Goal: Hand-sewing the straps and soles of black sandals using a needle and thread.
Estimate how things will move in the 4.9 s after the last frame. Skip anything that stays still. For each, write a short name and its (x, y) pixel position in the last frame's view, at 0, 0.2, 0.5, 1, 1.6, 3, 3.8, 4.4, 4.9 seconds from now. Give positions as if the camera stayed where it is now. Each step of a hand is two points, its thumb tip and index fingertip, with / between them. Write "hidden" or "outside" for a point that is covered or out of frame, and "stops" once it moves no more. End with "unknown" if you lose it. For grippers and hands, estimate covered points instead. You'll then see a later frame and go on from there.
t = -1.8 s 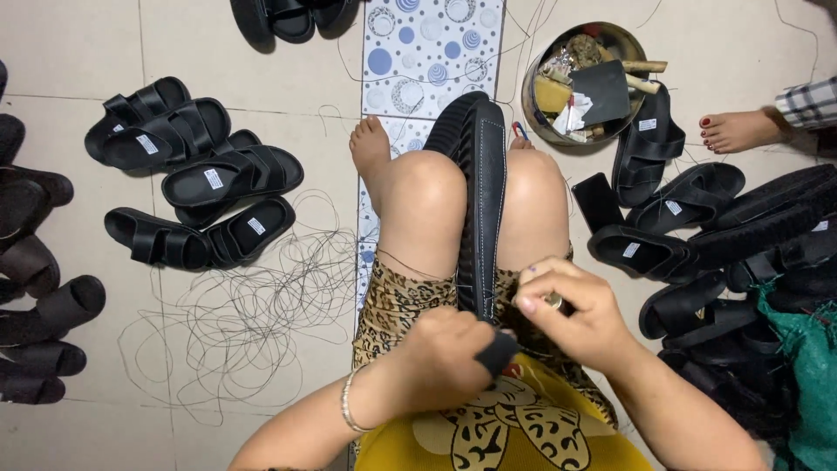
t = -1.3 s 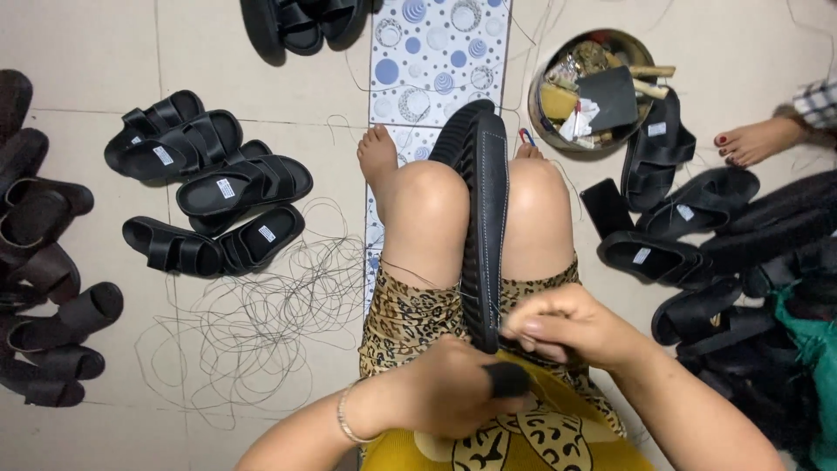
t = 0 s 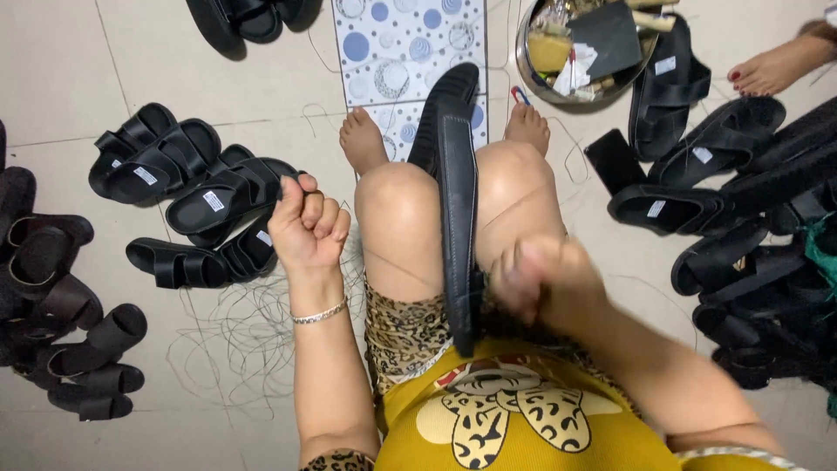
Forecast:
black sandal with white stitching: (458, 233) (458, 233) (458, 233) (472, 228) (467, 234) (458, 206) stops
wooden-handled sewing awl: (594, 259) (604, 246) (538, 298) (533, 303) (504, 298) (533, 248) stops
dark sewing thread: (507, 213) (416, 275) (420, 285) (397, 247) stops
left hand: (282, 184)/(307, 188) (295, 208)/(305, 225) (406, 288)/(391, 239) (478, 338)/(463, 255) (493, 335)/(450, 241) (434, 395)/(434, 346) (421, 396)/(438, 366) (414, 377)/(445, 361) (468, 365)/(466, 324)
right hand: (517, 266)/(541, 301) (589, 220)/(589, 207) (548, 308)/(506, 273) (552, 316)/(500, 294) (499, 303)/(492, 280) (397, 338)/(401, 371) (394, 377)/(364, 351) (414, 400)/(375, 350) (426, 370)/(426, 367)

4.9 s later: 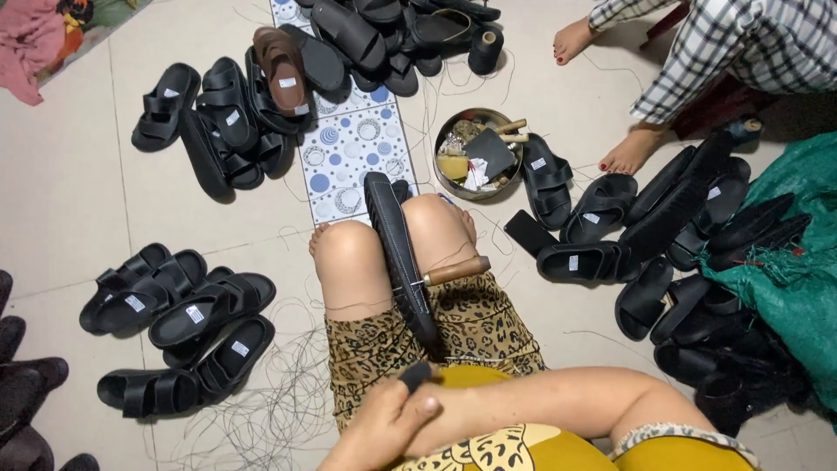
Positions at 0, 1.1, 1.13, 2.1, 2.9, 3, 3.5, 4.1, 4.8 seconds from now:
wooden-handled sewing awl: (451, 272) (451, 272) (451, 272) (451, 272) (451, 272) (451, 272) (451, 272) (455, 297) (454, 309)
dark sewing thread: (360, 306) (360, 306) (360, 306) (360, 306) (360, 306) (360, 306) (360, 306) (379, 308) (396, 321)
left hand: (433, 403)/(431, 379) (395, 358)/(382, 388) (395, 356)/(381, 388) (418, 384)/(430, 377) (410, 373)/(424, 379) (422, 374)/(437, 383) (391, 346)/(399, 327) (380, 339)/(381, 333) (403, 328)/(387, 286)
right hand: (403, 440)/(402, 437) (375, 439)/(406, 426) (375, 437)/(407, 424) (402, 441)/(392, 446) (387, 449)/(387, 438) (384, 455)/(395, 444) (397, 354)/(392, 353) (436, 304)/(433, 287) (444, 310)/(429, 297)

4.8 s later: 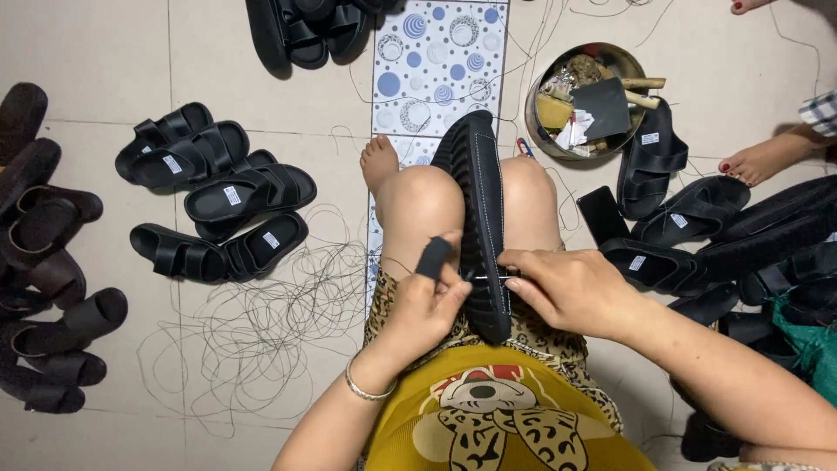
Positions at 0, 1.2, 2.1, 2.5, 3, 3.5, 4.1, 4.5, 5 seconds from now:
wooden-handled sewing awl: (526, 276) hidden hidden hidden (543, 301) (625, 237) (536, 301) (528, 298) (519, 295)
dark sewing thread: (460, 277) (535, 260) (524, 257) (527, 259) (508, 287) (535, 256) (550, 254) (550, 254) (452, 286)
left hand: (466, 286)/(458, 234) (411, 273)/(406, 247) (383, 278)/(388, 258) (413, 292)/(416, 271) (487, 318)/(446, 309) (367, 296)/(383, 295) (492, 335)/(466, 224) (493, 324)/(464, 224) (432, 307)/(440, 305)
right hand: (519, 280)/(502, 258) (606, 279)/(603, 297) (629, 228)/(616, 218) (687, 232)/(681, 210) (526, 297)/(505, 303) (618, 214)/(628, 182) (536, 304)/(501, 286) (514, 300)/(503, 282) (511, 301)/(492, 268)

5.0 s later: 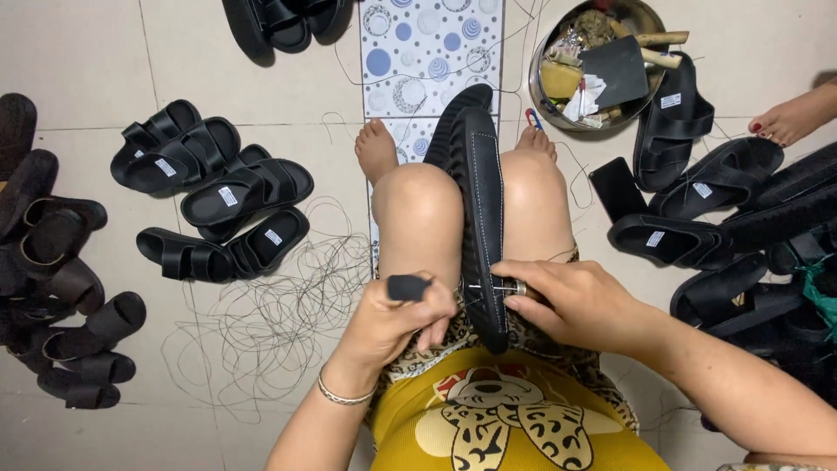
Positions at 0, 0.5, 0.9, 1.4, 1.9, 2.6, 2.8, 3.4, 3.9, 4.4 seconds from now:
black sandal with white stitching: (483, 229) (480, 229) (483, 218) (488, 219) (478, 212) (459, 188) (457, 180) (472, 254) (482, 276) (482, 276)
wooden-handled sewing awl: (526, 288) (523, 287) (525, 277) (534, 284) (524, 268) (513, 249) (511, 244) (731, 266) (682, 271) (625, 277)
dark sewing thread: (451, 287) (425, 270) (461, 289) (484, 287) (538, 252) (541, 221) (540, 222) (544, 259) (518, 346) (527, 340)
left hand: (433, 307)/(441, 303) (374, 265)/(372, 252) (446, 320)/(447, 311) (474, 295)/(482, 267) (504, 306)/(465, 226) (522, 270)/(443, 196) (523, 274)/(452, 201) (485, 367)/(457, 288) (388, 260)/(391, 261) (310, 247)/(310, 251)
right hand: (516, 297)/(495, 263) (510, 295)/(493, 261) (513, 285)/(498, 252) (538, 295)/(511, 264) (590, 284)/(577, 304) (548, 250)/(535, 232) (507, 244)/(517, 237) (750, 218)/(770, 196) (544, 390)/(548, 398) (601, 262)/(607, 240)

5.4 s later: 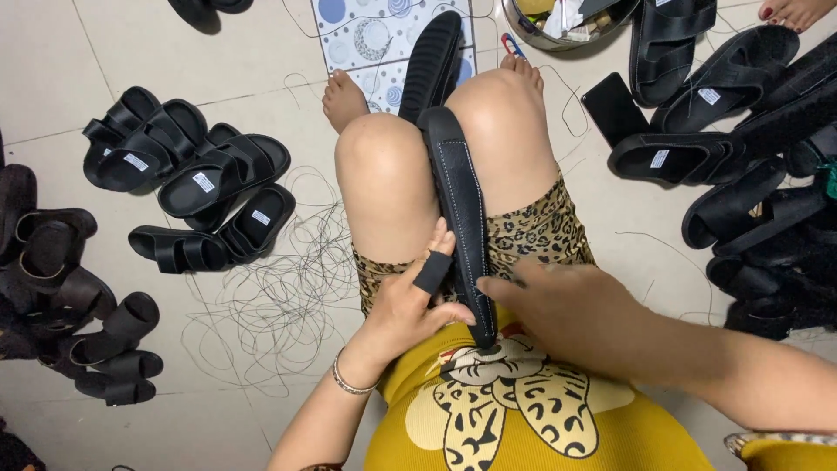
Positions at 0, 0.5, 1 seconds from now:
wooden-handled sewing awl: (545, 269) (504, 294) (553, 291)
dark sewing thread: (536, 222) (440, 294) (496, 301)
left hand: (479, 322)/(452, 231) (417, 319)/(421, 323) (402, 292)/(400, 267)
right hand: (514, 305)/(496, 286) (491, 300)/(468, 265) (536, 321)/(526, 306)

